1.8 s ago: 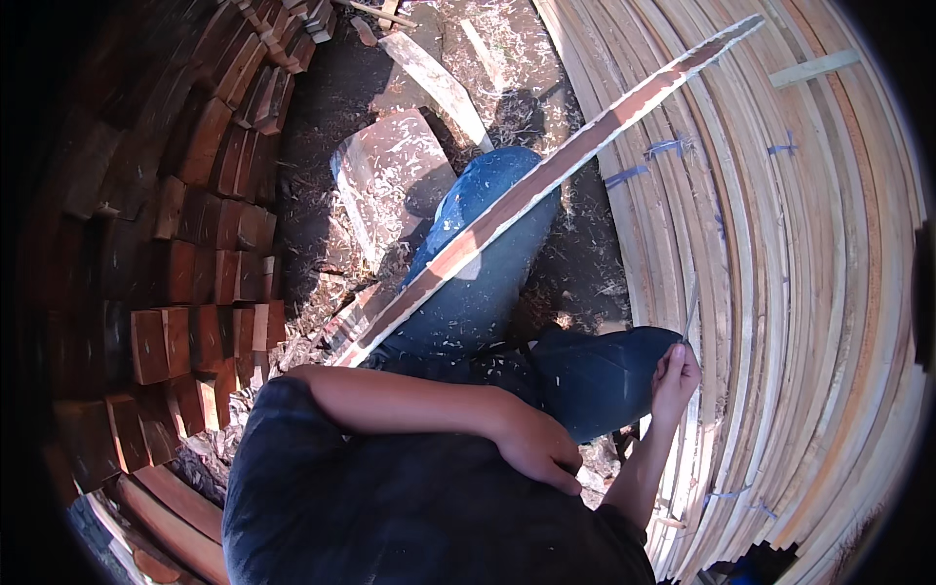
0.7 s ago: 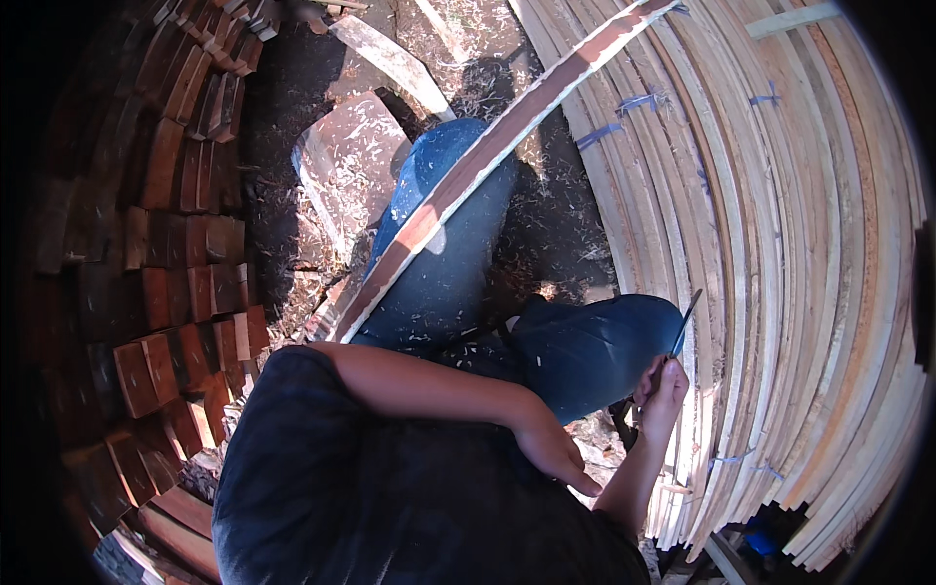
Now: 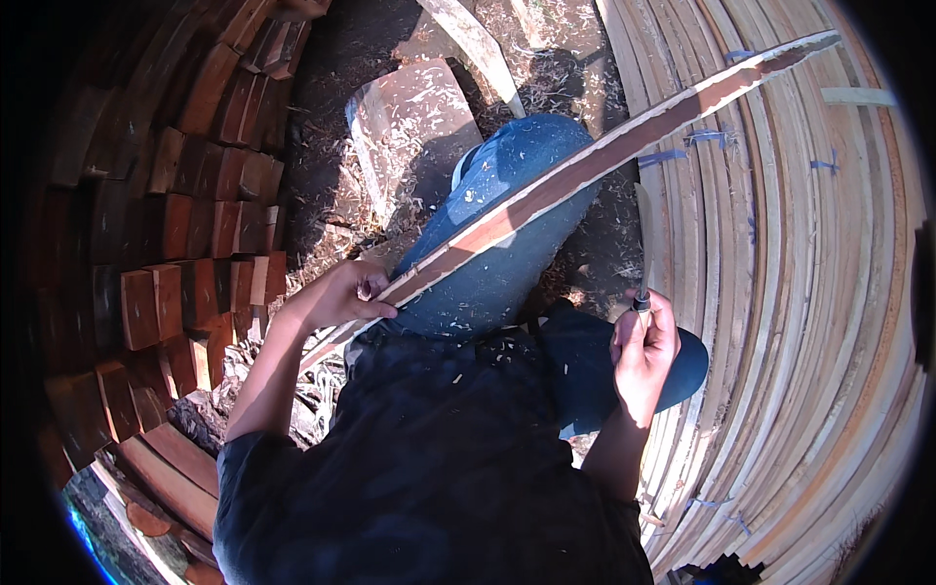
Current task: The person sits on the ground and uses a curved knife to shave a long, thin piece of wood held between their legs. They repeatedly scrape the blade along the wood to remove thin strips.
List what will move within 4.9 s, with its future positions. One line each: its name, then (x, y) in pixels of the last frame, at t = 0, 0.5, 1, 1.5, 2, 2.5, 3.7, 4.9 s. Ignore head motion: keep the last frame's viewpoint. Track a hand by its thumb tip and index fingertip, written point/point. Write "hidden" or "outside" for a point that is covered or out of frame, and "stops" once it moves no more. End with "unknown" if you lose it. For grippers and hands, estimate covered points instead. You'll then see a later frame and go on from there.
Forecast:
long thin wooden strip: (553, 190) (584, 217) (603, 226) (604, 232) (602, 225) (604, 229) (605, 215) (600, 181)
curved knife: (645, 275) (618, 270) (725, 266) (647, 257) (789, 276) (769, 250) (677, 227) (723, 326)
left hand: (392, 315)/(380, 296) (444, 305)/(417, 292) (446, 305)/(419, 291) (446, 304)/(418, 290) (442, 300)/(414, 286) (448, 302)/(418, 288) (444, 299)/(415, 282) (594, 456)/(605, 431)
right hand: (623, 310)/(631, 292) (599, 327)/(616, 304) (695, 301)/(695, 291) (630, 309)/(651, 292) (759, 314)/(762, 304) (738, 286)/(739, 278) (666, 285)/(682, 269) (699, 351)/(693, 343)

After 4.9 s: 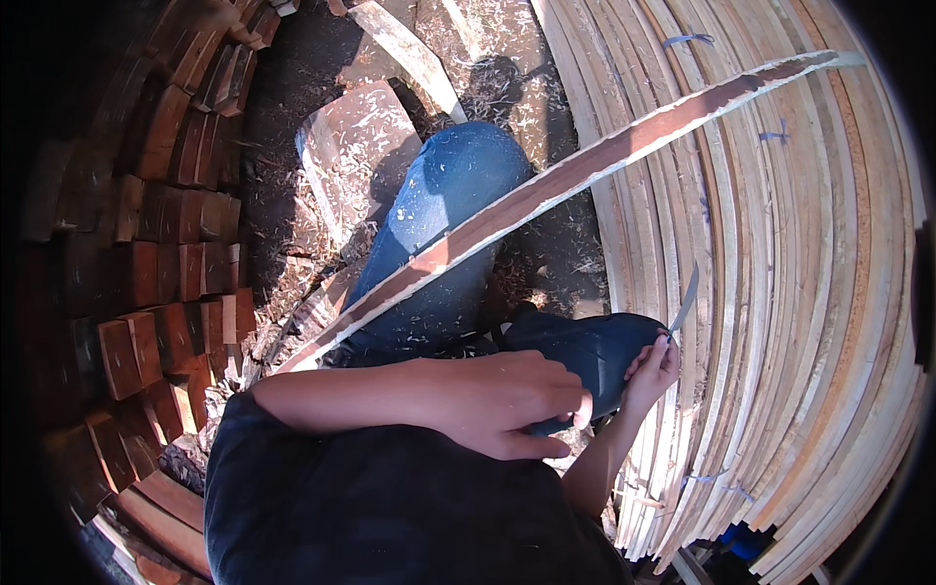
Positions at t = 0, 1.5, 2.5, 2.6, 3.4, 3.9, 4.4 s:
long thin wooden strip: (534, 196) (534, 196) (516, 192) (513, 210) (543, 216) (545, 230) (528, 226)
curved knife: (684, 309) (678, 314) (677, 301) (684, 302) (552, 242) (552, 262) (556, 274)
left hand: (564, 451)/(572, 425) (531, 522)/(535, 522) (360, 336)/(342, 291) (355, 348)/(342, 314) (379, 327)/(361, 317) (384, 336)/(355, 329) (381, 335)/(356, 327)
right hand: (663, 336)/(657, 329) (667, 337)/(657, 328) (660, 327)/(657, 317) (665, 326)/(661, 320) (558, 290)/(574, 273) (561, 310)/(582, 292) (567, 319)/(590, 301)

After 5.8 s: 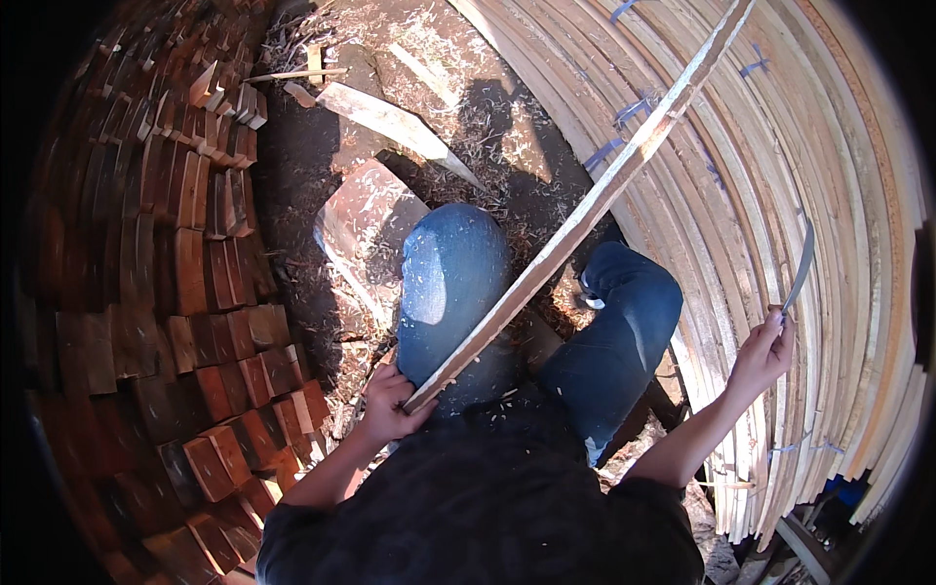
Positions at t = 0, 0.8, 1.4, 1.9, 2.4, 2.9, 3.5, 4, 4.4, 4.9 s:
long thin wooden strip: (553, 256) (578, 264) (575, 257) (571, 263) (569, 260) (572, 243) (569, 238) (570, 215) (557, 239) (549, 233)
curved knife: (800, 275) (813, 261) (686, 203) (596, 271) (674, 196) (643, 181) (641, 172) (741, 117) (625, 236) (574, 275)
right hand: (768, 311)/(760, 307) (788, 288)/(771, 301) (690, 251)/(693, 264) (603, 304)/(625, 307) (676, 235)/(685, 256) (640, 229)/(672, 236) (642, 218)/(677, 230) (734, 153)/(744, 189) (611, 257)/(608, 275) (587, 309)/(600, 299)

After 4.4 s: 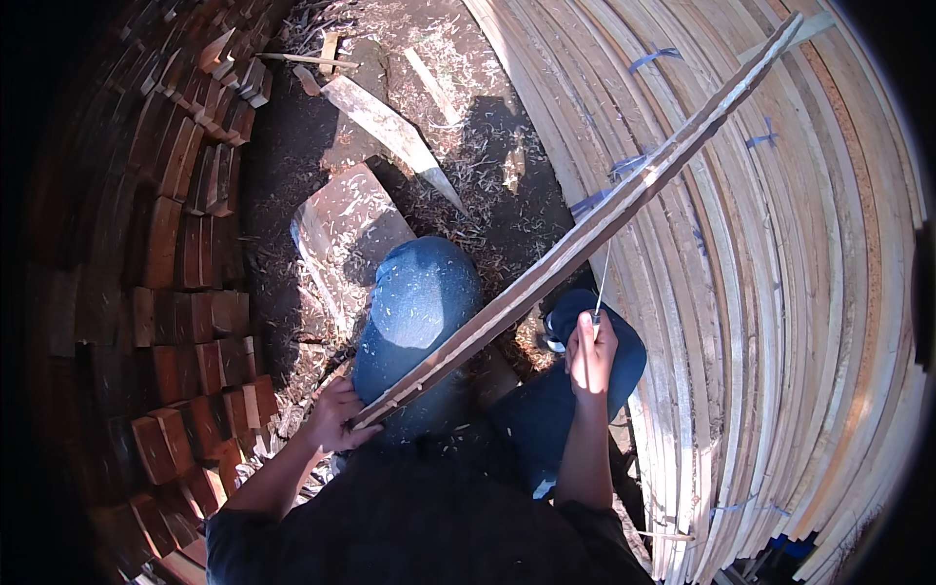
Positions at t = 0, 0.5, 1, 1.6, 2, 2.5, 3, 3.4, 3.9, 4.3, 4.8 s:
long thin wooden strip: (532, 282) (525, 276) (521, 272) (512, 289) (523, 279) (504, 272) (494, 272) (506, 276) (511, 268) (502, 251) (522, 256)
curved knife: (601, 292) (544, 327) (537, 310) (562, 287) (783, 279) (518, 306) (506, 303) (576, 260) (553, 293) (547, 275) (706, 239)
left hand: (375, 430)/(360, 419) (385, 423)/(367, 413) (386, 419)/(366, 409) (389, 415)/(369, 402) (386, 413)/(366, 400) stops
right hand: (583, 311)/(577, 328) (551, 362)/(565, 354) (552, 343)/(580, 347) (575, 307)/(612, 315) (756, 303)/(738, 323) (531, 329)/(560, 346) (526, 328)/(563, 341) (605, 283)/(629, 306) (572, 319)/(600, 339) (562, 297)/(610, 314) (706, 263)/(703, 285)

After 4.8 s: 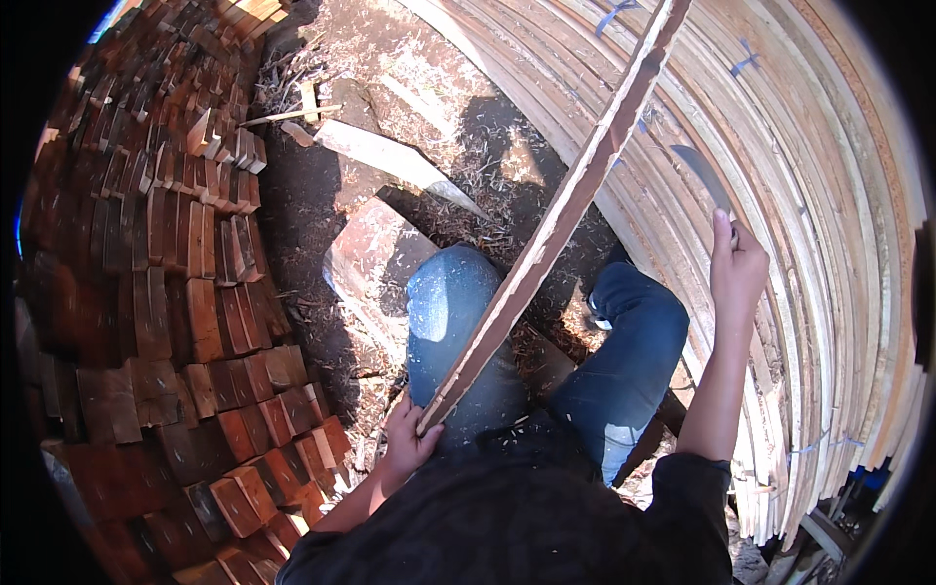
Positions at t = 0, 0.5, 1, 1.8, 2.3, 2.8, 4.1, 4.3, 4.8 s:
long thin wooden strip: (544, 249) (545, 266) (553, 269) (558, 280) (575, 274) (571, 271) (581, 259) (567, 254) (580, 267)
curved knife: (714, 186) (563, 306) (563, 302) (579, 283) (777, 163) (606, 256) (624, 221) (615, 208) (830, 112)
right hand: (719, 211)/(724, 233) (571, 331)/(589, 339) (581, 321)/(609, 328) (590, 299)/(630, 302) (770, 198)/(768, 244) (614, 280)/(653, 287) (632, 249)/(671, 256) (622, 230)/(665, 234) (814, 147)/(810, 198)

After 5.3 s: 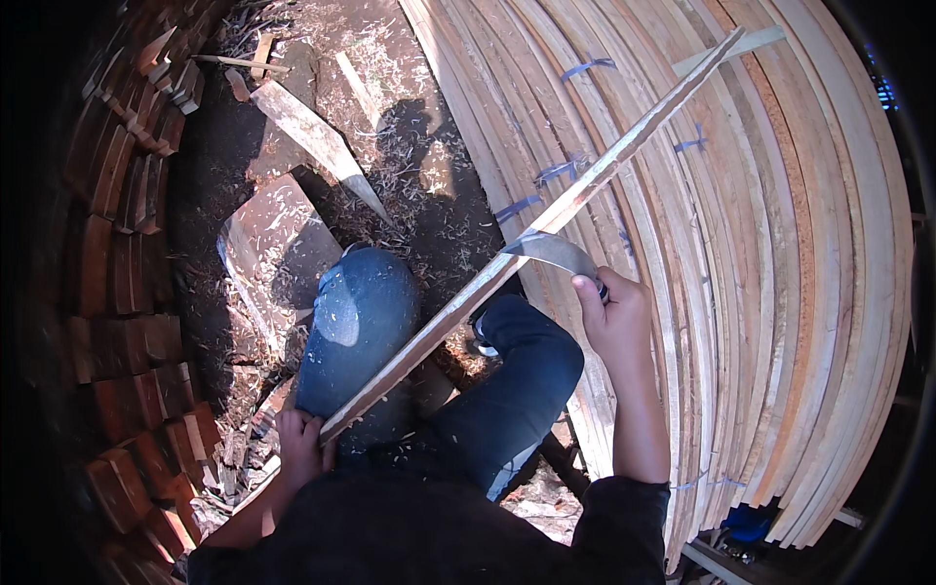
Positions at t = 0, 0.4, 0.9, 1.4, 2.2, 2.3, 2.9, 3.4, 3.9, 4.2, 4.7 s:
long thin wooden strip: (483, 285) (472, 274) (471, 267) (465, 255) (480, 280) (487, 274) (448, 331) (358, 353) (402, 363) (403, 376) (396, 388)
curved knife: (563, 254) (567, 223) (641, 242) (621, 168) (692, 142) (780, 203) (503, 365) (482, 351) (514, 399) (515, 348) (440, 388)
left hand: (330, 439)/(321, 421) (328, 440)/(318, 421) (328, 440)/(318, 421) (326, 440)/(315, 421) (330, 446)/(316, 428) (328, 443)/(315, 426) (336, 454)/(320, 435) (301, 481)/(279, 465) (325, 476)/(300, 465) (327, 474)/(301, 461) (330, 473)/(296, 458)
right hand: (572, 276)/(596, 292) (571, 236)/(605, 243) (645, 262)/(642, 286) (641, 196)/(651, 231) (699, 189)/(694, 232) (772, 225)/(752, 267) (474, 387)/(485, 392) (488, 407)/(482, 389) (525, 450)/(518, 429) (530, 422)/(527, 392) (500, 429)/(491, 403)

